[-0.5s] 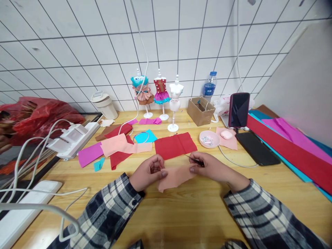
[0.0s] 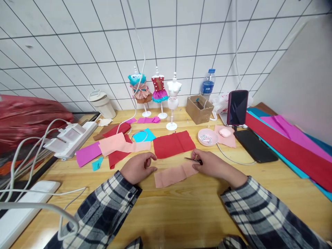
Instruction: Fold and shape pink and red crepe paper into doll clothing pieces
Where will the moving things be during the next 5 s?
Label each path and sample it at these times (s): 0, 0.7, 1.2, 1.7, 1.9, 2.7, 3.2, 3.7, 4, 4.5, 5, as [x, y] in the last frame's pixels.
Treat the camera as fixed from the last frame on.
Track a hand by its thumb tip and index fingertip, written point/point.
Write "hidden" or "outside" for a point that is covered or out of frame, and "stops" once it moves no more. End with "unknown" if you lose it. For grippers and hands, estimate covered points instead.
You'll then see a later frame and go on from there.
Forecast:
pink crepe paper strip: [175, 175] [180, 169] [180, 168] [181, 168] [181, 168] [168, 170] [170, 173] [170, 172] [171, 172] [174, 172] [175, 171]
pink crepe paper offcut: [136, 147] [136, 147] [136, 147] [136, 147] [136, 147] [134, 145] [133, 154] stops
black-handled thread snips: [194, 160] [196, 157] [200, 155] [202, 146] [190, 147] [191, 143] stops
thin white tape roll: [140, 137] [140, 137] [140, 137] [140, 137] [141, 136] [120, 130] [160, 147] [144, 148] [139, 150] stops
left hand: [156, 167]/[155, 162] [164, 179]/[164, 182] [162, 177]/[160, 178] [140, 141]/[139, 143] [144, 140]/[140, 142] [124, 135]/[128, 133] [167, 164]/[168, 146] [145, 158]/[151, 158] [167, 178]/[175, 172] [164, 182]/[168, 180] [166, 177]/[169, 178]
right hand: [195, 165]/[194, 160] [196, 162]/[199, 157] [198, 163]/[200, 155] [197, 151]/[200, 147] [193, 152]/[189, 147] [176, 172]/[171, 172] [176, 175]/[169, 171] [181, 174]/[172, 168] [181, 174]/[177, 169] [183, 175]/[179, 165] [177, 183]/[173, 167]

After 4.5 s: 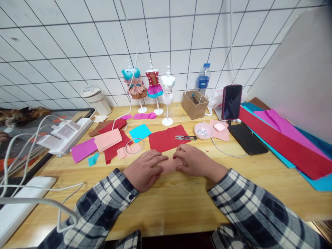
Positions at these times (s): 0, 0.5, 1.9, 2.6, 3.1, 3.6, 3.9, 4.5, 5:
pink crepe paper strip: [169, 166] [170, 165] [165, 161] [165, 160] [165, 159] [169, 161] [173, 161] [180, 163] [181, 162]
left hand: [159, 175]/[163, 173] [160, 171]/[164, 171] [156, 161]/[155, 162] [159, 159]/[155, 163] [176, 186]/[174, 164] [179, 191]/[171, 162] [180, 192]/[172, 163] [179, 192]/[172, 163] [178, 190]/[174, 164]
right hand: [178, 168]/[174, 159] [172, 176]/[168, 161] [173, 160]/[178, 164] [172, 159]/[177, 164] [172, 158]/[176, 163] [172, 159]/[176, 163] [183, 162]/[185, 164] [198, 164]/[195, 166] [196, 161]/[198, 165]

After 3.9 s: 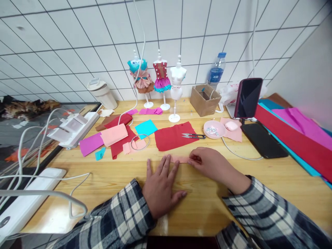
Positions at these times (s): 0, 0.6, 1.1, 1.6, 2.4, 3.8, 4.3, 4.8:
pink crepe paper strip: [179, 160] [187, 162] [189, 162] [187, 160] [189, 160] [190, 159] [190, 160] [187, 159]
left hand: [187, 192]/[179, 162] [185, 193]/[178, 162] [185, 190]/[181, 163] [188, 188]/[187, 164] [191, 187]/[188, 163] [190, 189]/[189, 163] [191, 187]/[191, 162] [193, 189]/[189, 163]
right hand: [190, 161]/[192, 163] [207, 165]/[203, 167] [205, 161]/[206, 165] [202, 160]/[207, 164] [208, 163]/[206, 163] [204, 161]/[201, 153] [210, 163]/[200, 149] [194, 187]/[189, 162]

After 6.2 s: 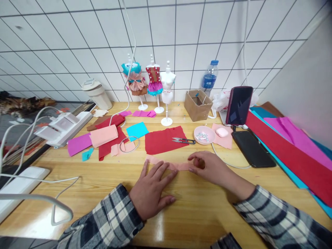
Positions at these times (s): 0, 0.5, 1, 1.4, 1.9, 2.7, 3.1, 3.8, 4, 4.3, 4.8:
pink crepe paper strip: [176, 166] [175, 166] [167, 164] [173, 167] [174, 166] [173, 166] [173, 166] [174, 169] stops
left hand: [176, 199]/[177, 172] [175, 201]/[176, 170] [188, 211]/[187, 171] [189, 212]/[186, 172] [190, 212]/[188, 173] [190, 211]/[188, 173] [190, 210]/[188, 173] [173, 200]/[170, 166] [168, 194]/[165, 161] [154, 168]/[151, 159] [152, 164]/[149, 164]
right hand: [192, 168]/[191, 164] [192, 167]/[190, 167] [189, 169]/[188, 165] [195, 169]/[196, 170] [193, 177]/[195, 177] [195, 193]/[186, 172] [198, 189]/[191, 170] [198, 190]/[190, 173] [198, 191]/[190, 174] stops

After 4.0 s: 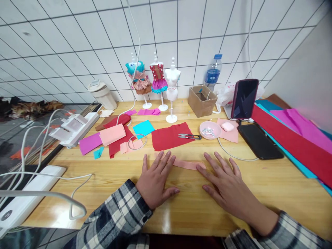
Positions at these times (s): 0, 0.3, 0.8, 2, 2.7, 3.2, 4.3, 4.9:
pink crepe paper strip: [183, 164] [179, 165] [180, 165] [181, 167] [173, 167] [168, 167] [174, 167] [170, 167]
left hand: [178, 186]/[173, 156] [162, 162]/[159, 154] [160, 159]/[158, 159] [168, 169]/[163, 162] [172, 177]/[171, 160] [188, 211]/[183, 170] [176, 202]/[169, 167] [169, 193]/[157, 165]
right hand: [206, 183]/[197, 167] [207, 184]/[199, 168] [208, 183]/[200, 168] [202, 168]/[193, 156] [180, 160]/[184, 160] stops

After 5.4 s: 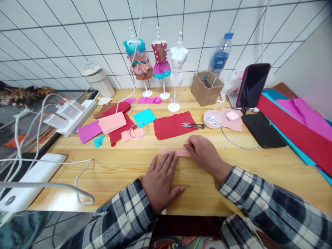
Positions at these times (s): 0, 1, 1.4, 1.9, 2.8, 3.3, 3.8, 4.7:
pink crepe paper strip: [177, 152] [179, 152] [180, 154] [176, 160] stops
left hand: [185, 190]/[178, 158] [185, 185]/[178, 155] [183, 189]/[175, 157] [190, 202]/[186, 166] [193, 207]/[185, 165] [194, 205]/[186, 165] [192, 198]/[186, 163] [193, 192]/[188, 161]
right hand: [187, 144]/[190, 147] [197, 162]/[191, 155] [201, 162]/[194, 151] [197, 161]/[194, 149] [195, 162]/[202, 167] [195, 157]/[205, 164] [194, 157]/[204, 162] [197, 181]/[189, 161]

